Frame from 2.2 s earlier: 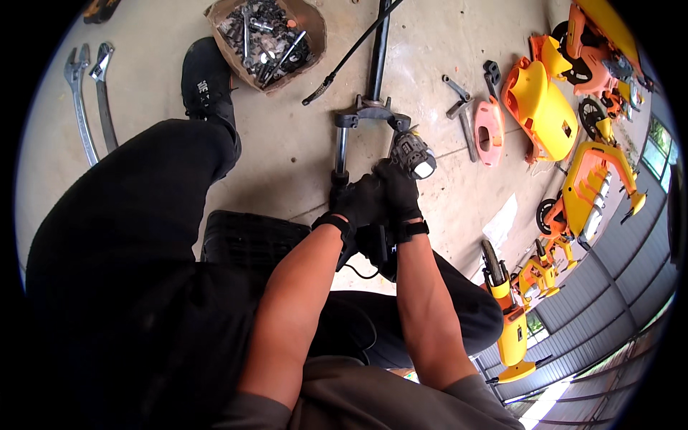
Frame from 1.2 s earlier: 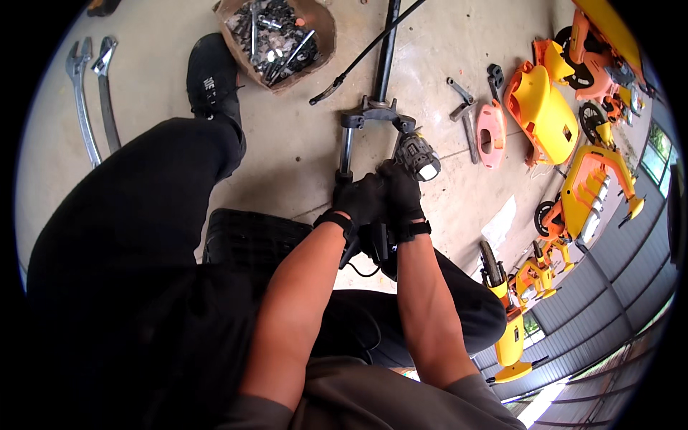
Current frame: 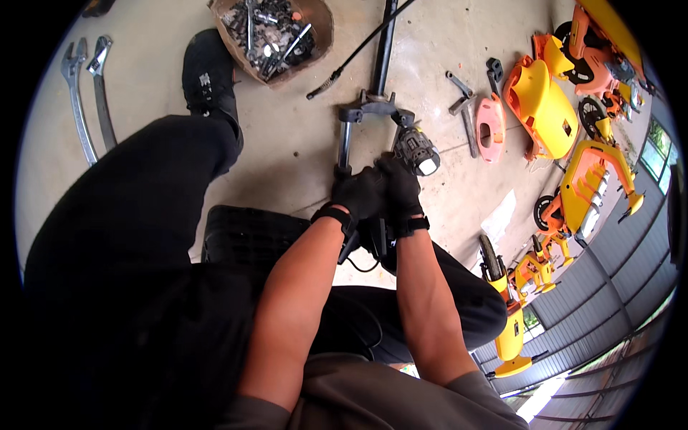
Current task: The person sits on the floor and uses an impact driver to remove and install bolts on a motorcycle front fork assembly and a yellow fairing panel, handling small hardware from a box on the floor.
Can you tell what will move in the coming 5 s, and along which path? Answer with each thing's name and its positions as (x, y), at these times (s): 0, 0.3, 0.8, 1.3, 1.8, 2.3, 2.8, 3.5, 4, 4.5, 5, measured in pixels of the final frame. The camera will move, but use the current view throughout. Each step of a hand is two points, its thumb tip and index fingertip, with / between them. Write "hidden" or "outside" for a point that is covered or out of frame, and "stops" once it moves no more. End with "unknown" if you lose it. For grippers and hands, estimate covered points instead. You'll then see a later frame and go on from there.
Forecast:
left hand: (386, 197)/(384, 188) (398, 198)/(384, 182) (401, 195)/(376, 177) (394, 193)/(379, 177) (383, 185)/(369, 172) (385, 183)/(378, 167) (387, 183)/(382, 168) (382, 184)/(378, 169) (383, 187)/(380, 178) (376, 172)/(372, 165) (383, 184)/(381, 179)
right hand: (381, 165)/(378, 159) (389, 170)/(389, 160) (387, 167)/(384, 158) (387, 159)/(384, 150) (379, 153)/(378, 151) (378, 157)/(376, 148) (382, 149)/(378, 148) (381, 152)/(377, 152) (380, 161)/(377, 156) (379, 156)/(376, 150) (381, 148)/(376, 145)

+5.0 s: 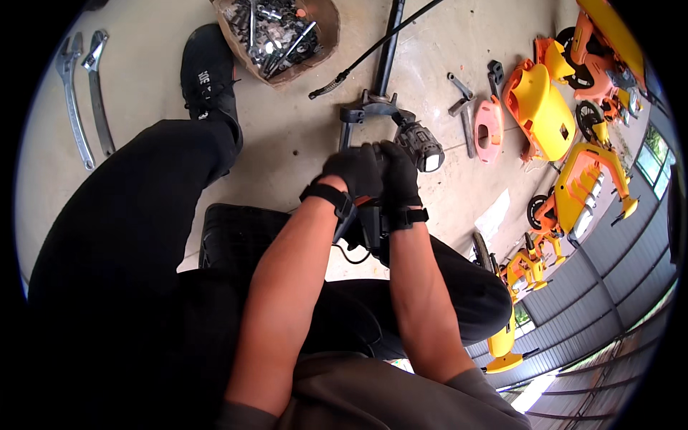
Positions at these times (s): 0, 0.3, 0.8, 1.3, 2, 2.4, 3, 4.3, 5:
gray cordless impact driver: (418, 147) (419, 146) (417, 145) (417, 146) (426, 152) (395, 156) (386, 149) (384, 143) (383, 144)
left hand: (382, 185)/(379, 180) (379, 180)/(376, 171) (376, 179)/(371, 171) (378, 178)/(371, 173) (386, 191)/(373, 173) (395, 203)/(394, 181) (381, 199)/(377, 180) (387, 193)/(386, 173) (381, 197)/(378, 178)
right hand: (381, 149)/(375, 146) (382, 156)/(378, 149) (380, 147)/(375, 144) (378, 155)/(375, 149) (383, 160)/(381, 155) (367, 174)/(369, 158) (357, 169)/(358, 157) (352, 172)/(353, 168) (350, 169)/(352, 161)

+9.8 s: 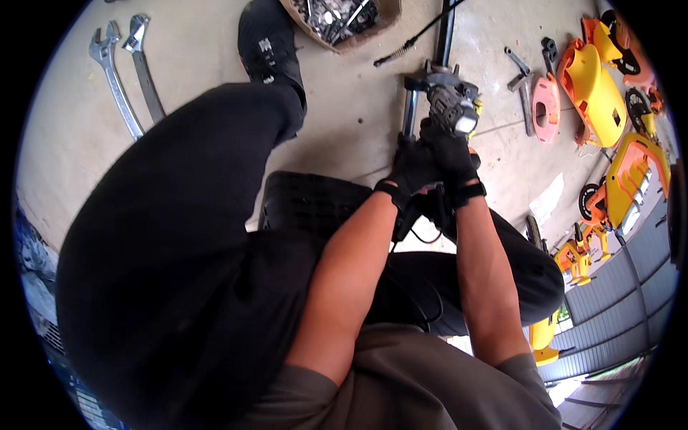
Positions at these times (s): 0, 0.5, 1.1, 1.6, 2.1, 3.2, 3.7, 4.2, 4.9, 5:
left hand: (452, 172)/(450, 154) (445, 164)/(441, 151) (450, 171)/(445, 153) (449, 169)/(448, 146) (443, 161)/(438, 151) (428, 163)/(427, 159) (416, 165)/(416, 155) (451, 170)/(443, 158) (422, 168)/(413, 153) (423, 167)/(411, 147)
right hand: (426, 136)/(427, 135) (417, 140)/(416, 134) (422, 140)/(420, 136) (421, 137)/(421, 129) (421, 143)/(419, 137) (415, 141)/(413, 135) (411, 137)/(407, 131) (432, 127)/(425, 128) (405, 134)/(404, 130) (402, 135)/(402, 128)

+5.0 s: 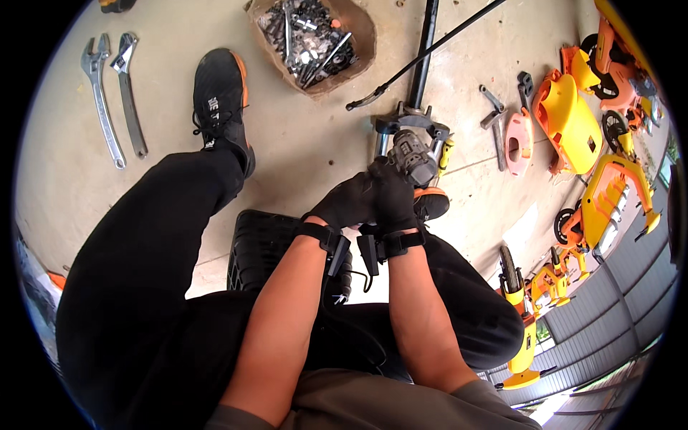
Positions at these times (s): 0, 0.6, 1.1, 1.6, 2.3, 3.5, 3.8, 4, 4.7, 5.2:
gray cordless impact driver: (412, 158) (424, 155) (420, 153) (418, 154) (420, 157) (414, 152) (417, 153) (419, 155) (427, 154) (419, 154)
left hand: (392, 210)/(381, 188) (392, 203)/(380, 177) (383, 196)/(371, 174) (378, 196)/(368, 173) (373, 185)/(368, 171) (365, 178)/(361, 164) (370, 186)/(368, 171) (367, 178)/(363, 165) (372, 190)/(370, 172) (368, 183)/(366, 168)
right hand: (373, 176)/(373, 169) (382, 171)/(380, 167) (377, 165)/(376, 163) (381, 164)/(380, 156) (382, 156)/(380, 148) (373, 147)/(370, 138) (383, 149)/(379, 145) (380, 146)/(373, 145) (379, 158)/(376, 150) (384, 143)/(377, 144)

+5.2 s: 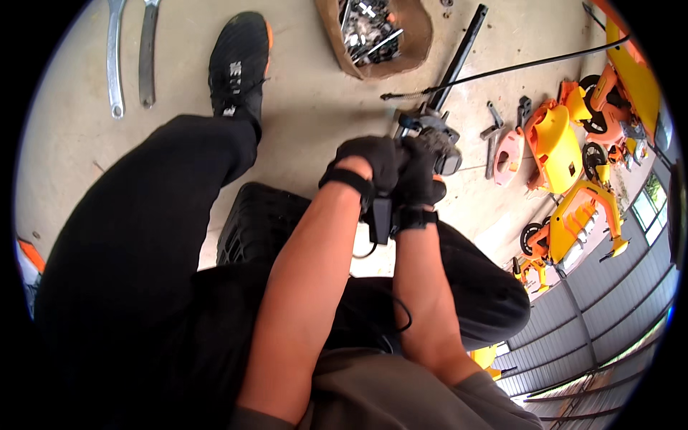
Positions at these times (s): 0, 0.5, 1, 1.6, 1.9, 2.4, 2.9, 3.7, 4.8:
gray cordless impact driver: (437, 152) (436, 155) (439, 153) (433, 174) (433, 166) (432, 162) (429, 156) stops
left hand: (388, 170)/(385, 156) (388, 167)/(384, 150) (385, 175)/(381, 160) (386, 200)/(382, 170) (383, 199)/(379, 169) (384, 199)/(379, 169) (406, 204)/(396, 173) (403, 199)/(395, 172) (395, 196)/(389, 178)
right hand: (406, 136)/(398, 135) (403, 136)/(397, 133) (403, 144)/(396, 138) (388, 176)/(396, 162) (394, 172)/(395, 162) (390, 173)/(391, 162) stops

